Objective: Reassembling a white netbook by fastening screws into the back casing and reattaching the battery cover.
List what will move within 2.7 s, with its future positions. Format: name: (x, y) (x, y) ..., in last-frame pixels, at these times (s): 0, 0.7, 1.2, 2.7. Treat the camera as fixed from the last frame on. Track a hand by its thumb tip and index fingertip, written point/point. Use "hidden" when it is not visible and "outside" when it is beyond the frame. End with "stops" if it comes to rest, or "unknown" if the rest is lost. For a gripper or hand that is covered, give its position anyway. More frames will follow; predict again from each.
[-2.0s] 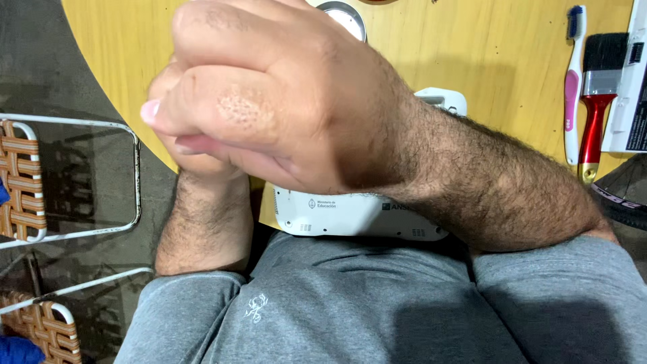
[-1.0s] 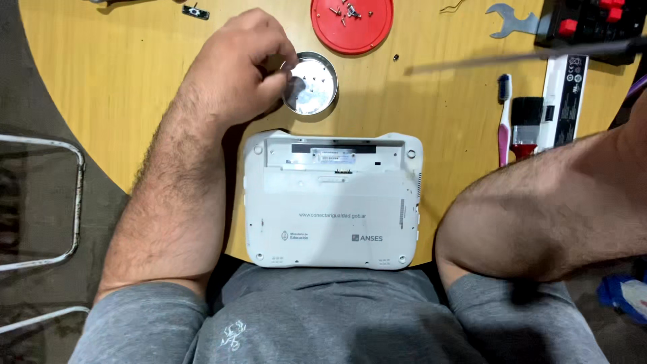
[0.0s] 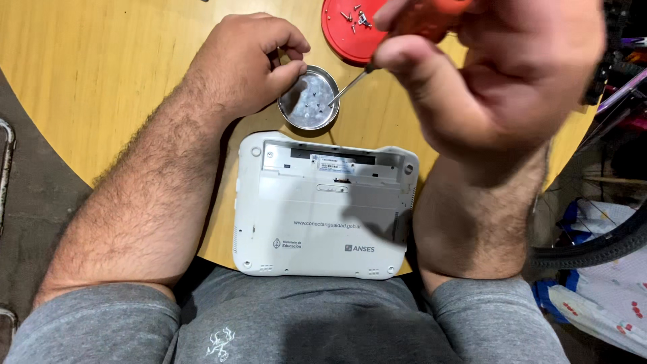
orange-handled screwdriver: (434, 36) (356, 27) (490, 32) (552, 82)
small dark screw: hidden (307, 121) (316, 110) (259, 45)
left hand: (295, 65)/(303, 54) (286, 75)/(298, 63) (320, 130)/(338, 98) (255, 46)/(263, 38)

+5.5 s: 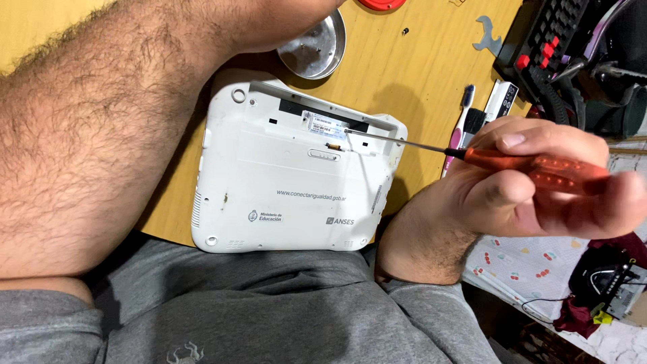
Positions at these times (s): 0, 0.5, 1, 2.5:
right hand: (530, 191)/(633, 178) (502, 199)/(556, 173) (571, 222)/(607, 183) (581, 235)/(589, 195)

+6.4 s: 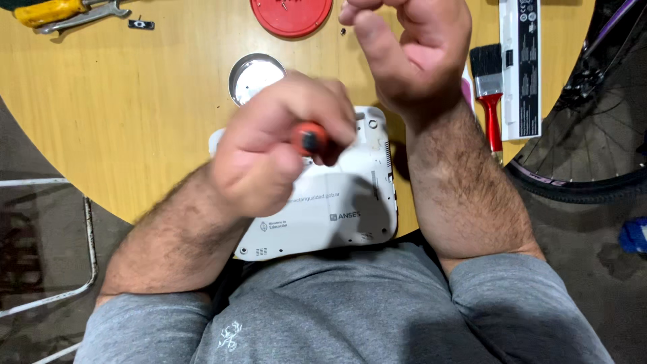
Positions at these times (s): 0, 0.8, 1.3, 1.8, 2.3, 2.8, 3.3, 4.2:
orange-handled screwdriver: (310, 141) (414, 63) (393, 52) (391, 57) (403, 50) (335, 63) (343, 58) (469, 42)
small dark screw: hidden hidden hidden hidden hidden (243, 79) (236, 77) (241, 24)
left hand: (297, 165)/(346, 145) (249, 47)/(253, 11) (258, 76)/(273, 75) (269, 77)/(271, 78) (240, 54)/(243, 55) (241, 69)/(251, 66) (253, 72)/(263, 58) (257, 47)/(253, 33)

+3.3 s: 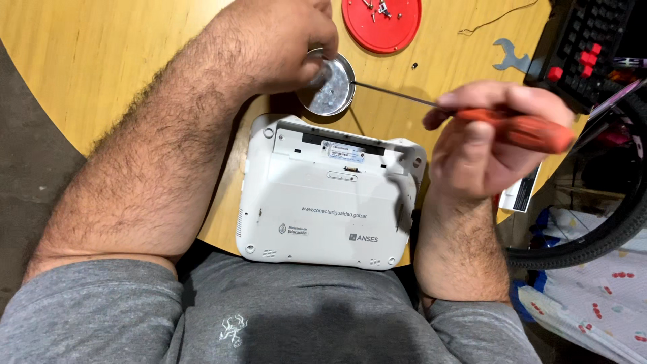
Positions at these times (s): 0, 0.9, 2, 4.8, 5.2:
orange-handled screwdriver: (485, 118) (588, 149) (588, 208) (443, 190) (398, 193)
small dark screw: (353, 83) (383, 34) (376, 64) (328, 140) (300, 139)
left hand: (310, 64)/(324, 55) (360, 55)/(365, 39) (345, 72)/(355, 59) (368, 66)/(363, 70) (356, 84)/(360, 95)
right hand: (474, 127)/(503, 101) (618, 173)/(639, 138) (604, 230)/(631, 205) (446, 219)/(540, 237) (419, 232)/(461, 233)

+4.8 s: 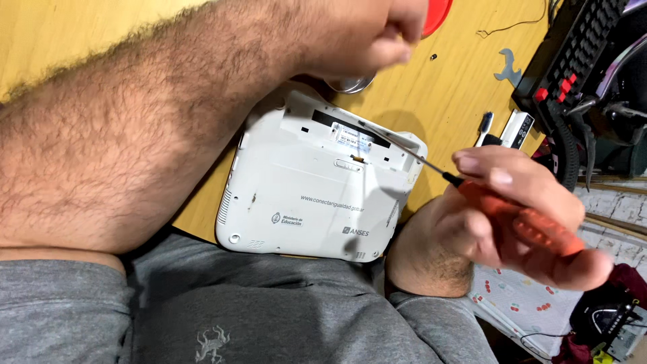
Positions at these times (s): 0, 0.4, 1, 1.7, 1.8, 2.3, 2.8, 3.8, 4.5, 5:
orange-handled screwdriver: (490, 203) (480, 210) (494, 164) (501, 158) (504, 159) (506, 158) (496, 153) (508, 156) (492, 171) (513, 189)
left hand: (403, 44)/(395, 47) (392, 63)/(393, 76) (462, 185)/(456, 150) (458, 162)/(459, 167) (457, 154)/(439, 165) (458, 145)/(450, 151) (448, 150)/(454, 154) outside outside (327, 12)/(332, 10)
right hand: (481, 231)/(609, 271) (507, 258)/(567, 269) (504, 218)/(555, 192) (560, 200)/(603, 173) (543, 189)/(601, 163) (575, 197)/(622, 175) (548, 194)/(594, 174) (534, 194)/(601, 178) (494, 203)/(577, 193) (498, 191)/(606, 213)

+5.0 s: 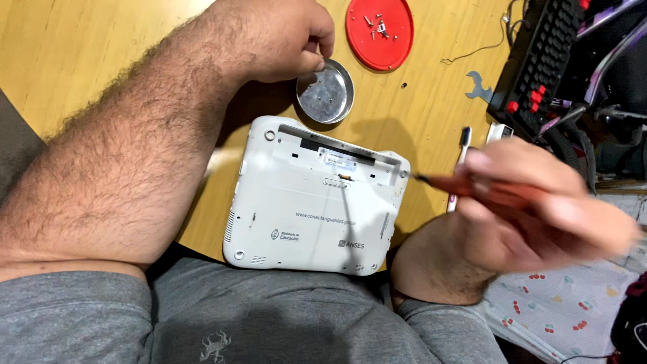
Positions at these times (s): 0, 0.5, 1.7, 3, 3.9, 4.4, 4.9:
orange-handled screwdriver: (465, 187) (460, 100) (513, 102) (554, 141) (539, 178) (442, 195) (417, 179)
small dark screw: hidden (335, 98) (349, 90) (353, 75) (367, 108) hidden hidden
left hand: (313, 63)/(318, 61) (314, 65)/(322, 59) (341, 87)/(353, 88) (360, 74)/(354, 72) (364, 66)/(379, 50) unknown
right hand: (457, 191)/(532, 197) (488, 106)/(558, 87) (562, 109)/(626, 94) (586, 165)/outside (570, 209)/outside (444, 227)/(523, 231) (432, 207)/(495, 211)

